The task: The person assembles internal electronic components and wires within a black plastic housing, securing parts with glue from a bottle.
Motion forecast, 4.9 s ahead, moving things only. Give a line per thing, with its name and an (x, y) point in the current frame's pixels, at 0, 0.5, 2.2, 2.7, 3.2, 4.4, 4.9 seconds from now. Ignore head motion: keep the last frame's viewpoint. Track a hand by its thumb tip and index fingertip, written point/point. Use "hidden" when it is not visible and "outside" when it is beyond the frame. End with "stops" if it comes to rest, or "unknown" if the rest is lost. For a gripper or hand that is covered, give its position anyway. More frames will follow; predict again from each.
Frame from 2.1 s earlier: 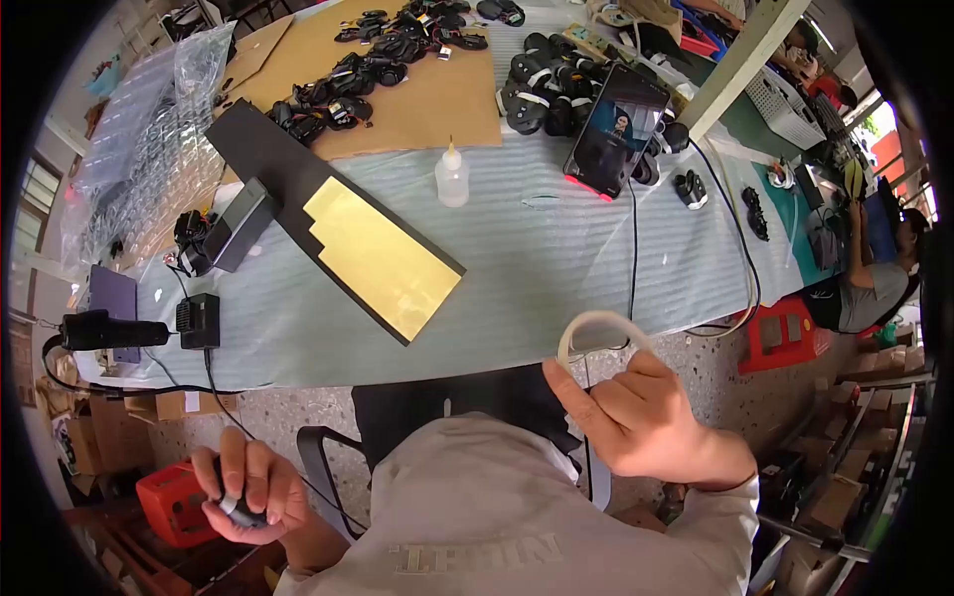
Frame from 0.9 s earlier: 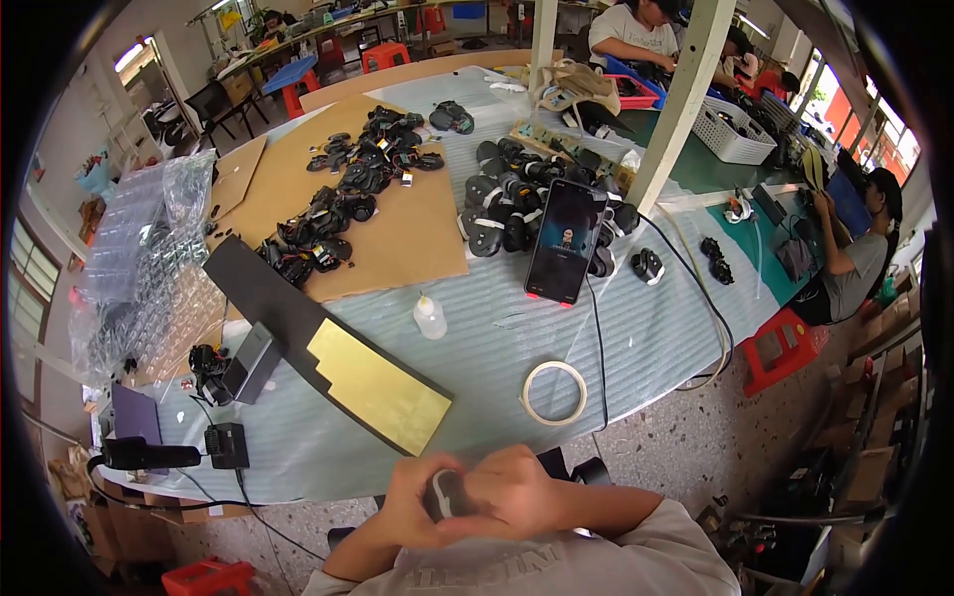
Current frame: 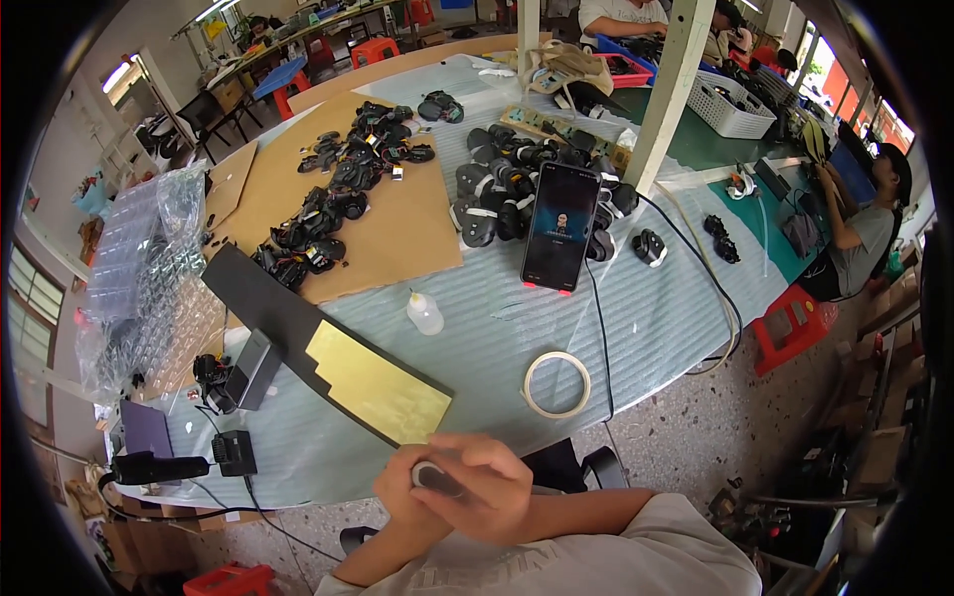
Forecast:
black housing with white tape band: (437, 480) (437, 540) (503, 127) hidden hidden hidden hidden
open black housing with wires and battery: (325, 253) (325, 253) (325, 253) (325, 253) (311, 247) hidden (512, 475)
left hand: (473, 469)/(428, 447) (458, 568)/(461, 523) unknown
right hand: (421, 486)/(438, 455) (444, 561)/(429, 518) (508, 143)/(503, 126) (341, 198)/(342, 183) (322, 276)/(322, 244) (536, 481)/(550, 456) (520, 464)/(543, 425)

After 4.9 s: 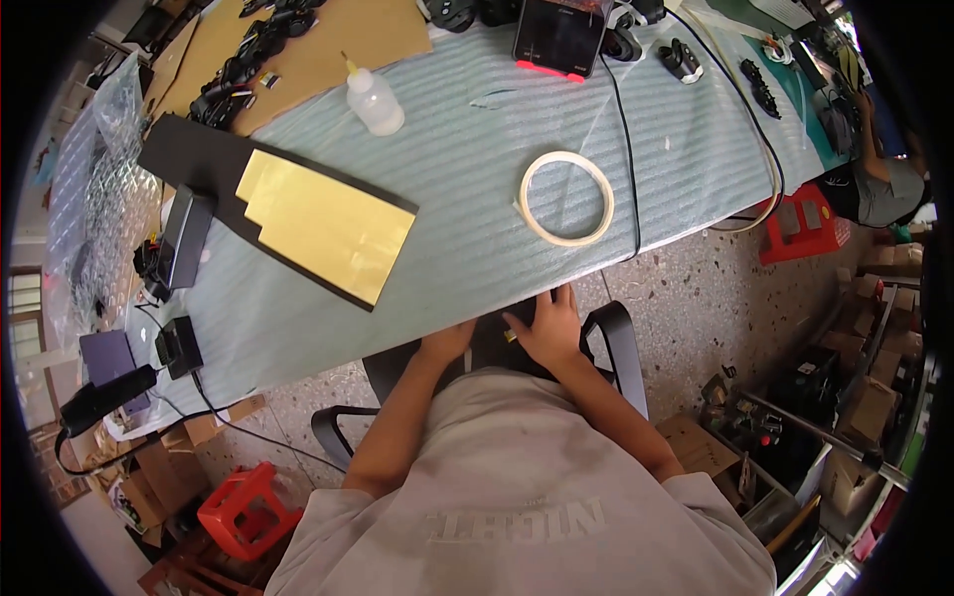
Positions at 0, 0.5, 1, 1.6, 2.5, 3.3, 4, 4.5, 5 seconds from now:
open black housing with wires and battery: (502, 331) (521, 314) (521, 308) (523, 341) (508, 377) (477, 382) (510, 380) (487, 382) (489, 376)
left hand: (481, 308)/(475, 286) (503, 341)/(507, 305) (500, 322)/(492, 288) (488, 336)/(511, 300) (511, 421)/(520, 380) (460, 370)/(492, 333) (506, 394)/(513, 347) (476, 352)/(462, 338) (480, 358)/(461, 327)
right hand: (512, 317)/(539, 268) (527, 311)/(567, 258) (553, 300)/(564, 279) (530, 366)/(531, 317) (503, 404)/(465, 331) (481, 370)/(465, 381) (530, 370)/(544, 362) (496, 438)/(505, 457) (501, 433)/(501, 438)

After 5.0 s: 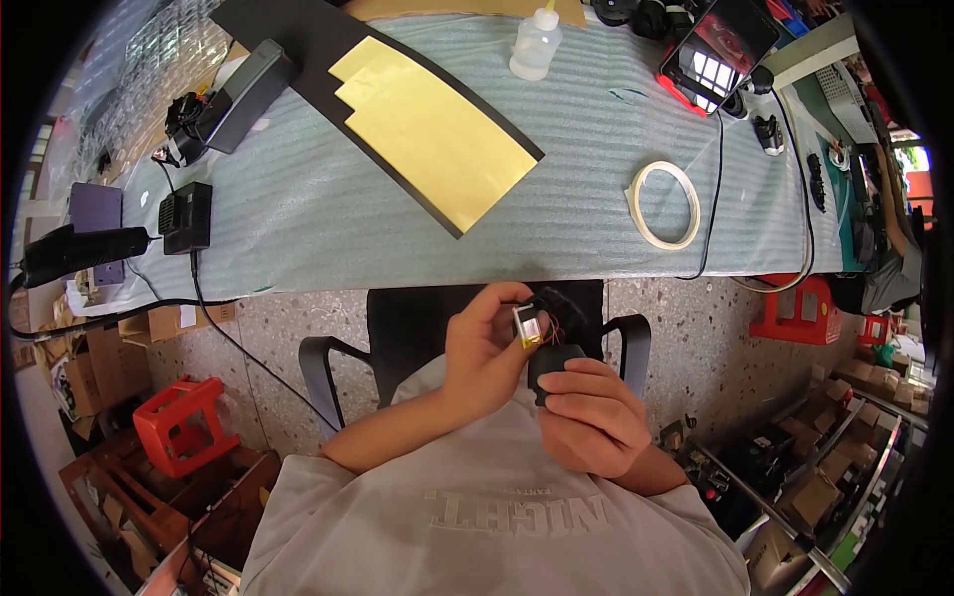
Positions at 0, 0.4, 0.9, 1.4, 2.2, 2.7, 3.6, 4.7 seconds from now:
open black housing with wires and battery: (555, 343) (513, 326) (531, 336) (541, 364) (514, 384) (532, 402) (525, 380) (515, 388)
left hand: (539, 324)/(528, 288) (495, 299)/(528, 273) (513, 329)/(517, 301) (528, 354)/(552, 312) (532, 383)/(553, 348) (527, 381)/(556, 359) (529, 382)/(557, 342) (528, 390)/(547, 356)
right hand: (549, 404)/(554, 407) (520, 426)/(528, 424) (543, 357)/(558, 342) (562, 360)/(569, 341) (553, 380)/(556, 369) (556, 387)/(559, 377) (564, 381)/(566, 371) (556, 389)/(556, 373)

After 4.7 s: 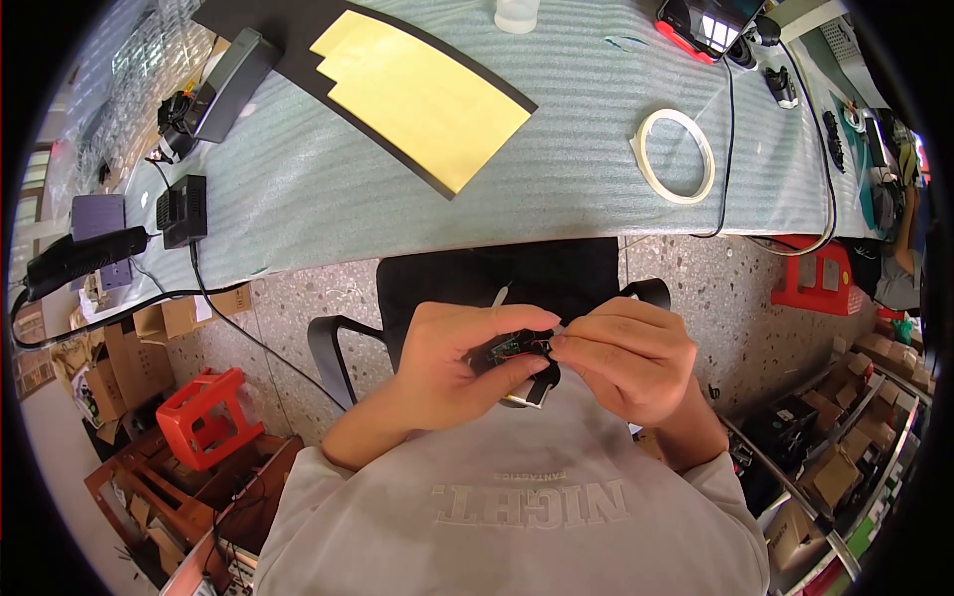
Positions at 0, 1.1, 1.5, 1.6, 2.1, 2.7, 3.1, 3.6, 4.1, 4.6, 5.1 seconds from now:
open black housing with wires and battery: (520, 359) (519, 387) (517, 386) (524, 396) (528, 369) (516, 354) (505, 353) (519, 324) (547, 306) (582, 305) (563, 289)
left hand: (536, 361)/(554, 323) (521, 371)/(507, 346) (513, 379)/(507, 366) (521, 393)/(516, 378) (509, 384)/(507, 338) (485, 369)/(482, 311) (505, 351)/(496, 313) (487, 306)/(533, 279) (508, 306)/(533, 267) (542, 363)/(573, 330) (553, 335)/(575, 292)
right hand: (566, 360)/(564, 342) (528, 361)/(503, 316) (528, 371)/(506, 324) (527, 384)/(506, 330) (501, 395)/(514, 319) (500, 385)/(504, 300) (505, 375)/(505, 284) (534, 330)/(530, 258) (537, 327)/(545, 267) (579, 316)/(587, 219) (591, 282)/(596, 241)

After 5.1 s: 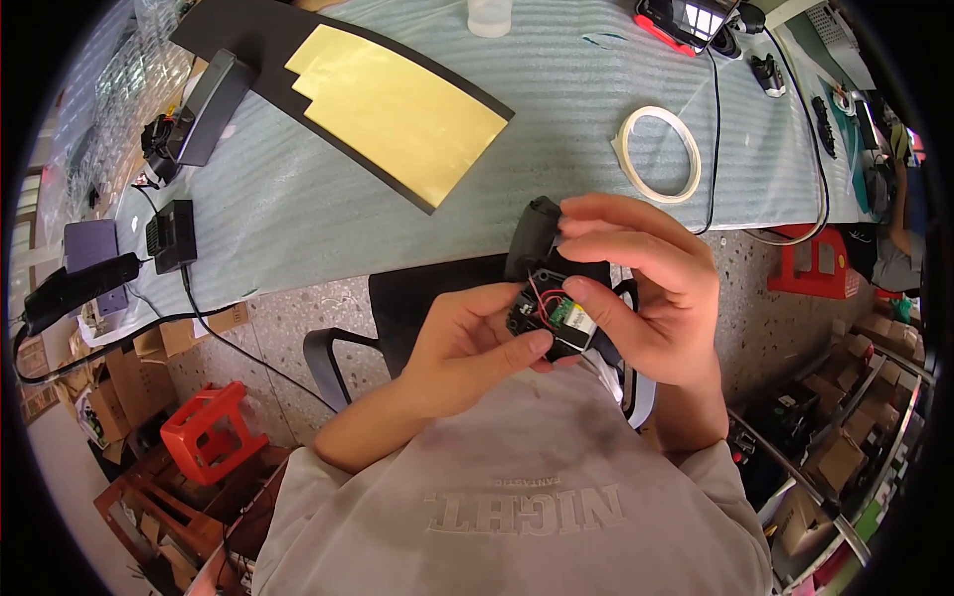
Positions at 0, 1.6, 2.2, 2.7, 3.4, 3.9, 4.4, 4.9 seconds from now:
open black housing with wires and battery: (549, 298) (493, 305) (513, 297) (525, 318) (494, 343) (509, 328) (496, 298) (504, 303)
left hand: (541, 344)/(562, 299) (426, 310)/(425, 265) (458, 301)/(478, 261) (464, 352)/(534, 273) (464, 376)/(509, 317) (495, 357)/(513, 350) (483, 333)/(503, 302) (482, 327)/(475, 276)
right hand: (576, 290)/(578, 251) (519, 349)/(556, 269) (528, 342)/(484, 262) (543, 339)/(543, 294) (538, 325)/(543, 305) (520, 373)/(522, 352) (519, 340)/(517, 319) (525, 325)/(529, 318)

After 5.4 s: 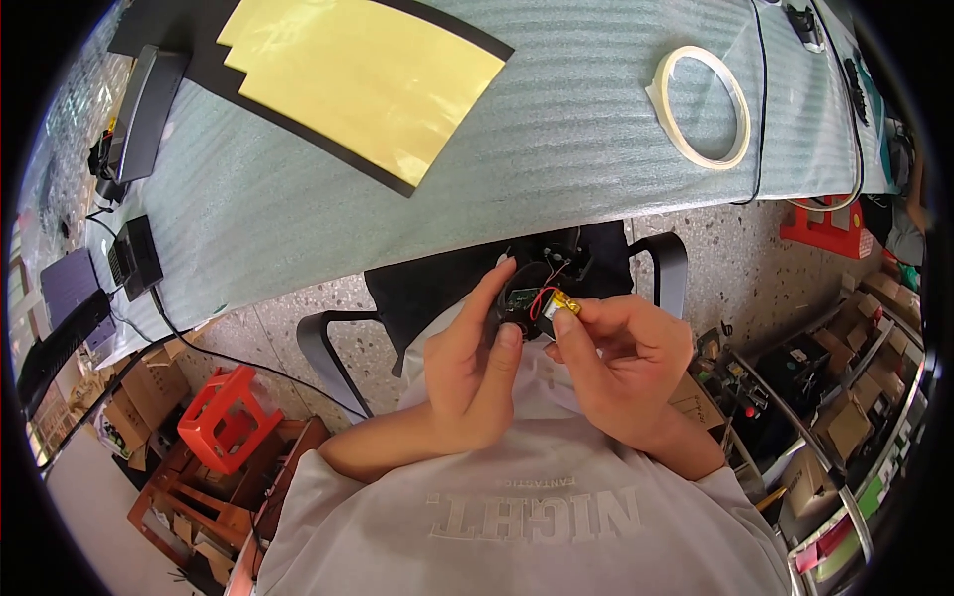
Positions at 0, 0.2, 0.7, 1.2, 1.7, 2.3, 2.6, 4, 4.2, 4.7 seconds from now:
open black housing with wires and battery: (537, 289) (537, 286) (535, 289) (545, 290) (518, 319) (534, 314) (534, 315) (447, 386) (434, 322) (461, 355)
left hand: (504, 323)/(495, 258) (504, 326)/(496, 259) (499, 334)/(492, 272) (505, 344)/(503, 288) (497, 332)/(503, 266) (518, 374)/(512, 358) (511, 361)/(514, 352) (496, 399)/(482, 332) (458, 346)/(450, 283) (442, 388)/(354, 278)
right hand: (565, 315)/(569, 310) (562, 312)/(567, 308) (552, 322)/(555, 321) (545, 322)/(546, 317) (596, 333)/(609, 325) (557, 355)/(562, 344) (556, 362)/(557, 355) (442, 405)/(399, 366) (492, 370)/(495, 344) (522, 338)/(517, 328)

